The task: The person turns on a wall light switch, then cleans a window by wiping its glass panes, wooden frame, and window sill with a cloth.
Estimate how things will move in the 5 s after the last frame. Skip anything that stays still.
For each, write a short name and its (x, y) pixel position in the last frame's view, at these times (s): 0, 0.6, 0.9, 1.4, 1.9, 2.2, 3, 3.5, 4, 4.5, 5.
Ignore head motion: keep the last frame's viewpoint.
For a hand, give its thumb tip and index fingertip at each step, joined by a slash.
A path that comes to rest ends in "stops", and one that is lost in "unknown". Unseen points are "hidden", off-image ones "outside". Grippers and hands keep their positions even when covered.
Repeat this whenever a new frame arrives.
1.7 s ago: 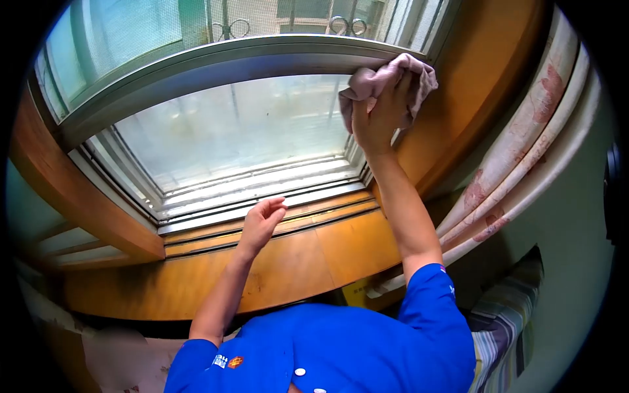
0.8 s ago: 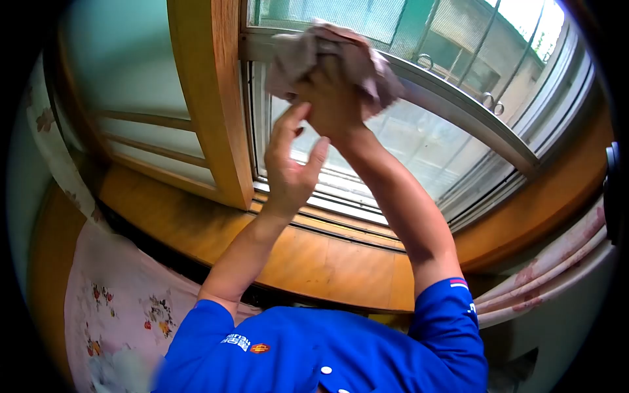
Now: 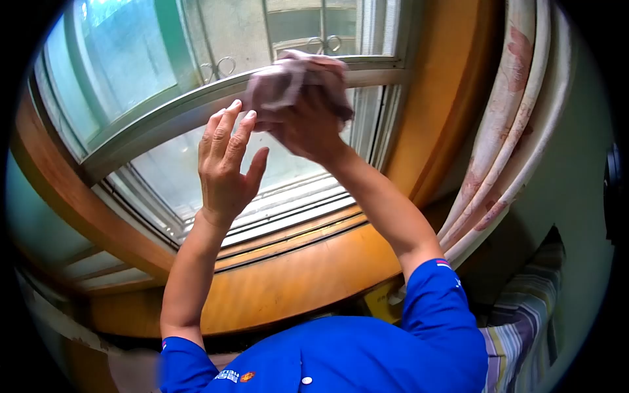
mauve cleaning cloth: (295, 86) (392, 43) (394, 26) outside outside outside outside outside hidden (452, 28) (455, 19)
left hand: (257, 148)/(250, 114) (258, 126)/(261, 92) (254, 128)/(260, 94) (253, 127)/(258, 95) (286, 116)/(291, 84) (285, 109)/(290, 81) (280, 100)/(286, 83) (283, 99)/(290, 82) (277, 104)/(287, 87) (321, 114)/(329, 81) (496, 7)/outside
right hand: (266, 120)/(264, 94) (391, 48)/(407, 20) (398, 26)/outside outside outside unknown

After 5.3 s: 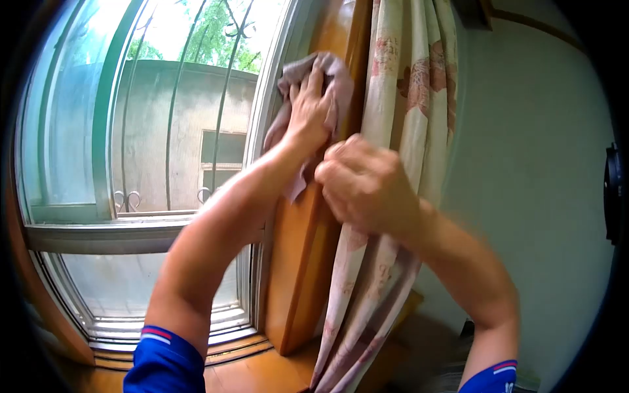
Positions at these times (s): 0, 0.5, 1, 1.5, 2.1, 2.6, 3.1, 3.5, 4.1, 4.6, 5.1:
mauve cleaning cloth: (307, 98) (334, 49) (318, 95) (330, 33) (313, 85) (287, 218) (296, 181) (283, 248) (274, 300) (268, 333) (277, 263)
cream curtain with pink flowers: (398, 147) (402, 152) (405, 149) (404, 157) (387, 220) (392, 226) (383, 232) (384, 240) (379, 264) (394, 242) (398, 209)
left hand: (334, 106)/(343, 74) (370, 3)/outside (355, 92)/(332, 47) (368, 21)/outside (352, 74)/(322, 40) (317, 232)/(299, 189) (331, 197)/(311, 155) (315, 266)/(298, 227) (303, 316)/(280, 285) (290, 347)/(272, 321) (312, 277)/(294, 241)
right hand: (330, 174)/(329, 170) (320, 208)/(324, 176) (334, 199)/(342, 166) (329, 198)/(341, 168) (360, 189)/(346, 190) (350, 136)/(349, 134) (325, 111)/(344, 118) (328, 114)/(348, 121) (324, 113)/(340, 121) (333, 112)/(361, 113) (331, 105)/(353, 115)

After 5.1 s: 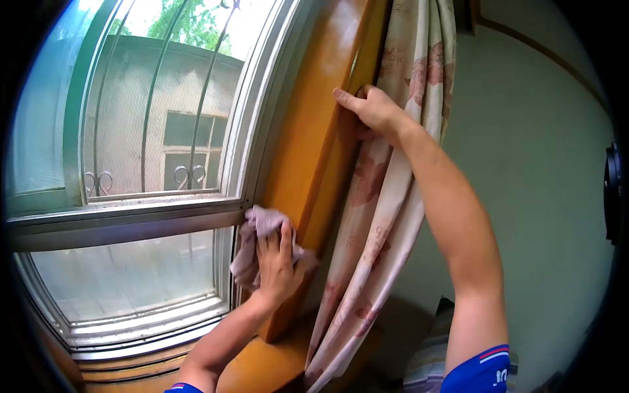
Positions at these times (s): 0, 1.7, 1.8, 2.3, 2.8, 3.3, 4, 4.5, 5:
mauve cleaning cloth: (265, 244) (279, 152) (266, 156) (248, 320) (247, 324) (276, 206) (329, 14) (344, 173) (299, 281)
cream curtain with pink flowers: (385, 187) (378, 236) (369, 247) (363, 266) (371, 255) (374, 247) (406, 187) (405, 208) (389, 271)
left hand: (300, 256)/(284, 219) (350, 91)/(338, 38) (326, 139)/(319, 89) (277, 332)/(255, 308) (260, 339)/(252, 315) (288, 217)/(281, 172) (381, 42)/(381, 32) (347, 178)/(371, 174) (329, 278)/(327, 279)
right hand: (333, 87)/(346, 99) (361, 90)/(344, 107) (348, 90)/(326, 103) (319, 121)/(345, 105) (317, 133)/(348, 115) (355, 147)/(365, 147) (402, 151)/(389, 154) (413, 153)/(391, 155) (420, 154)/(391, 141)

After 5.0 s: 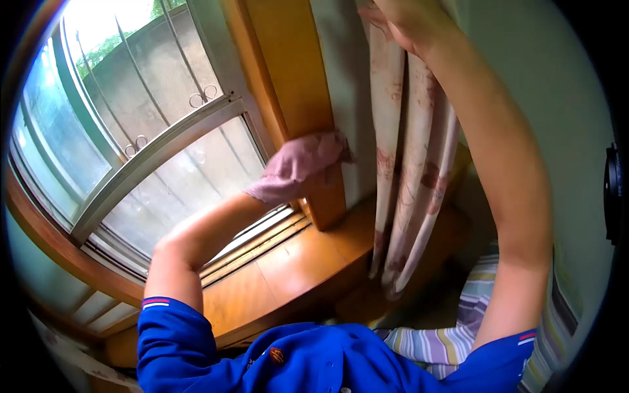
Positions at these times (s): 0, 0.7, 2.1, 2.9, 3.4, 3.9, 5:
mauve cleaning cloth: (303, 162) (311, 195) outside hidden hidden hidden (271, 232)
cream curtain with pink flowers: (411, 138) (398, 168) (408, 17) (402, 13) hidden hidden (365, 174)
left hand: (342, 153)/(346, 154) (347, 211)/(352, 200) unknown

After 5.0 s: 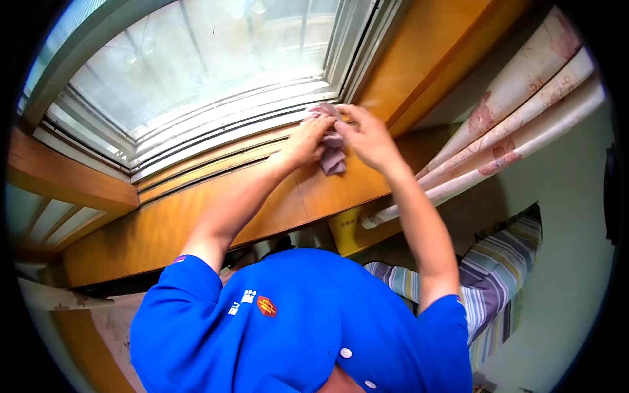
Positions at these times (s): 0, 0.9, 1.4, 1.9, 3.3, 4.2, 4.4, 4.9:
mauve cleaning cloth: (328, 138) (296, 134) (281, 136) (168, 178) (164, 183) (22, 166) hidden hidden
left hand: (322, 142)/(332, 120) (247, 181)/(248, 172) (184, 223)/(182, 215) (155, 232)/(153, 226) (105, 218)/(98, 210) unknown
right hand: (341, 123)/(337, 107) (290, 150)/(298, 130) (266, 151)/(282, 130) (169, 196)/(167, 175) (165, 159)/(157, 161) unknown

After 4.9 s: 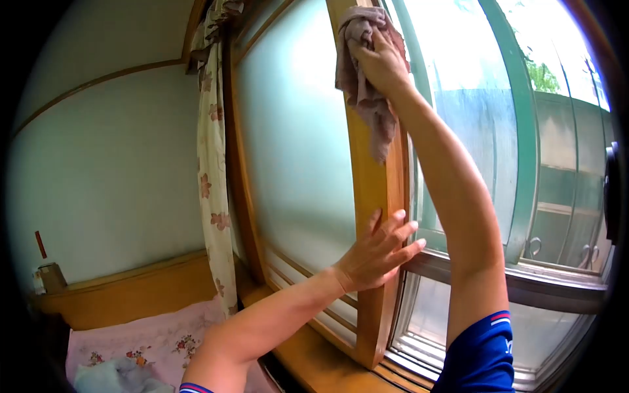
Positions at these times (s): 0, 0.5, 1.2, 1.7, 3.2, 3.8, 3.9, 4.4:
mauve cleaning cloth: (366, 69) (365, 48) (379, 145) (382, 303) (368, 50) (376, 245) (377, 232) (365, 205)
left hand: (401, 262)/(420, 240) (398, 264)/(412, 254) (398, 265)/(412, 252) (366, 358)/(368, 358) (399, 134)/(396, 92) (361, 289)/(363, 277) (357, 283)/(358, 273) (334, 251)/(318, 224)
right hand: (350, 44)/(370, 24) (344, 22)/(364, 6) (366, 149)/(385, 116) (369, 320)/(375, 296) (349, 22)/(365, 9) (370, 252)/(387, 223) (369, 244)/(382, 216) (353, 192)/(367, 155)

